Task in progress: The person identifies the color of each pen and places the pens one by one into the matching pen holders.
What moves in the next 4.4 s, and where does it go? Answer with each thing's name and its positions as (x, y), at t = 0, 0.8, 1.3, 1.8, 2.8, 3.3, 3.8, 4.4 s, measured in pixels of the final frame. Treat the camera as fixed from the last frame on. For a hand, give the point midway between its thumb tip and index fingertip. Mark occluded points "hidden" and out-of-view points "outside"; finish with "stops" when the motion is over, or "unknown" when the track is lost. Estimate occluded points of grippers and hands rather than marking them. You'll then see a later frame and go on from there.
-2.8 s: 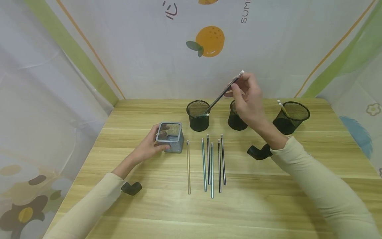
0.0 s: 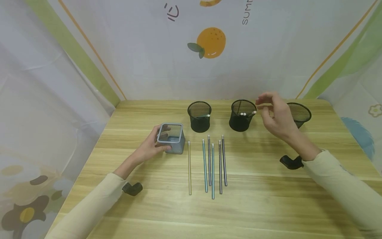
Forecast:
right hand: (259, 102) (264, 105) (267, 111) (264, 120) (257, 129) (253, 133) (248, 136) (244, 137)

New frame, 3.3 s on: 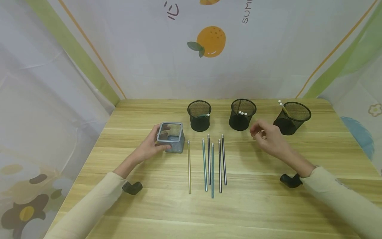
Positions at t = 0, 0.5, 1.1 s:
right hand: (252, 132) (248, 135) (243, 136)

